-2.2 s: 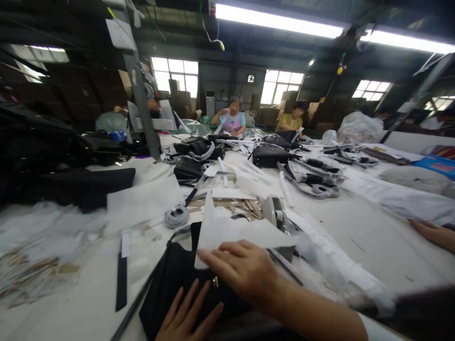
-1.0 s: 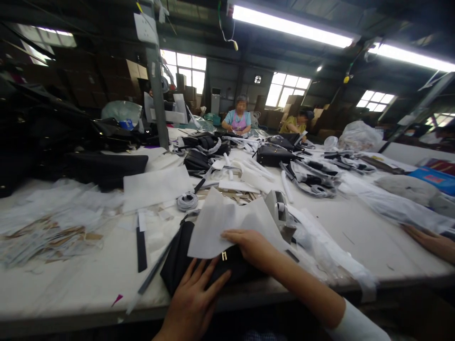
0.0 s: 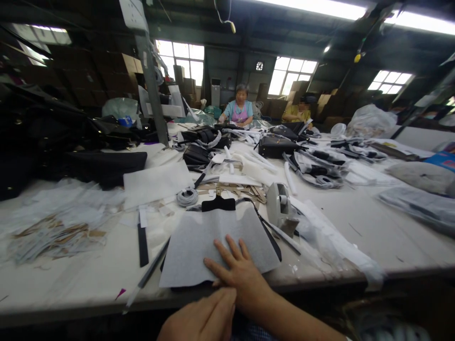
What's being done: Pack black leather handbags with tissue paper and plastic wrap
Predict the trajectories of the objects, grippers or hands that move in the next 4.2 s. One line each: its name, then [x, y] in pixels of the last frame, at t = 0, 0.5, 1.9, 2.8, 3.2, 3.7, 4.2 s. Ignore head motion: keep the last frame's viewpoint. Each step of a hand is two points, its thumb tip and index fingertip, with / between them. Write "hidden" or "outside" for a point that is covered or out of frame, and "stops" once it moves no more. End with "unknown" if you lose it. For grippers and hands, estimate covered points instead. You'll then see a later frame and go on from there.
right hand: [214, 284]/[204, 262] [234, 254]/[223, 240] [236, 262]/[224, 244] [236, 261]/[223, 251] [242, 261]/[222, 256] [233, 264]/[223, 251] [230, 259]/[227, 249]

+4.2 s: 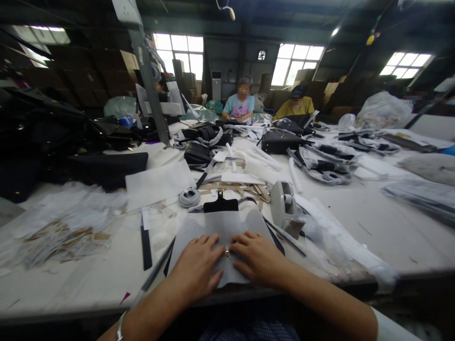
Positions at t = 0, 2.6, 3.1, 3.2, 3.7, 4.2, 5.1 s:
black leather handbag: [224, 244] [220, 217] [219, 219] [220, 220] [223, 237] [223, 241] [224, 247]
white tissue sheet: [224, 243] [220, 226] [219, 225] [220, 226] [223, 243] [224, 248] [222, 256]
right hand: [233, 262]/[229, 251] [232, 214]/[232, 216] [232, 214]/[227, 219] [232, 218]/[226, 222] [230, 251]/[226, 222] [231, 227]/[224, 214] [235, 239]/[221, 236]

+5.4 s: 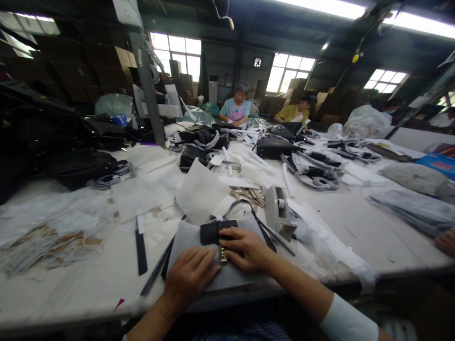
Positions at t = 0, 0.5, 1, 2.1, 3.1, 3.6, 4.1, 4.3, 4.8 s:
white tissue sheet: [202, 192] [202, 192] [202, 192] [202, 192] [180, 178] [148, 191] stops
white rectangular foam pad: [240, 182] [240, 182] [240, 182] [240, 182] [240, 182] [234, 181] [225, 201] [220, 240] [218, 251]
left hand: [215, 264]/[218, 251] [219, 270]/[227, 262] [218, 270]/[229, 260] [220, 268]/[227, 263] unknown
right hand: [227, 255]/[218, 244] [227, 252]/[219, 248] [221, 256]/[219, 252] [228, 255]/[222, 248] [191, 166]/[193, 155] [229, 183]/[230, 178] [226, 191]/[217, 189] [222, 233]/[211, 222] [234, 264]/[218, 241]

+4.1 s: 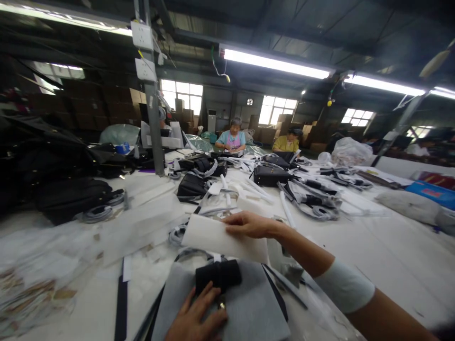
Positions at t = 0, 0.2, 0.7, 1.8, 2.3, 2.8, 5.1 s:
white rectangular foam pad: [224, 239] [219, 292] [216, 312] [216, 320] [217, 321] [217, 322] hidden
left hand: [214, 327]/[228, 314] [213, 334]/[226, 314] [217, 338]/[223, 308] outside [222, 339]/[233, 310] outside/[232, 313] unknown
right hand: [226, 228]/[215, 225] [221, 281]/[208, 266] [235, 328]/[216, 293] outside/[213, 316] [232, 316]/[228, 304] [241, 339]/[233, 304] outside

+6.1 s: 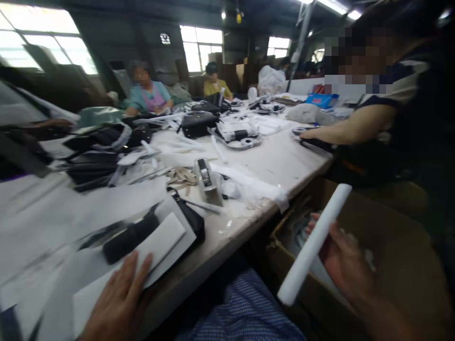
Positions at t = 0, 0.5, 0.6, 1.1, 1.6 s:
white rectangular foam pad: [132, 270] [132, 270] [132, 270] [135, 257] [132, 259]
white foam tube: [315, 244] [200, 293] [183, 329] [162, 269] [159, 268]
left hand: [140, 289]/[146, 261] [130, 287]/[146, 257] [127, 287]/[146, 255] [124, 282]/[146, 248] [134, 285]/[146, 253]
right hand: [328, 221]/[314, 216] [233, 312]/[219, 289] [232, 293]/[216, 280] [168, 271]/[160, 270] [170, 277]/[152, 276]

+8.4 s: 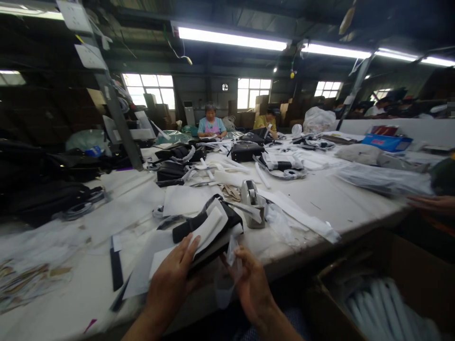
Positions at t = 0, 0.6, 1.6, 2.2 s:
black leather handbag: [199, 242] [187, 228] [165, 218] [181, 221]
white tissue sheet: [174, 248] [153, 235] [143, 208] [148, 222]
white rectangular foam pad: [193, 239] [179, 222] [147, 218] [173, 216]
white foam tube: [213, 250] [192, 226] [165, 221] [184, 222]
translucent wrap strip: [231, 265] [237, 251] [201, 235] [205, 245]
left hand: [193, 267]/[198, 239] [169, 247]/[168, 224] [153, 238]/[143, 226] [163, 236]/[163, 217]
right hand: [237, 253]/[238, 253] [227, 265]/[230, 268] [184, 225]/[182, 227] [225, 255]/[217, 243]

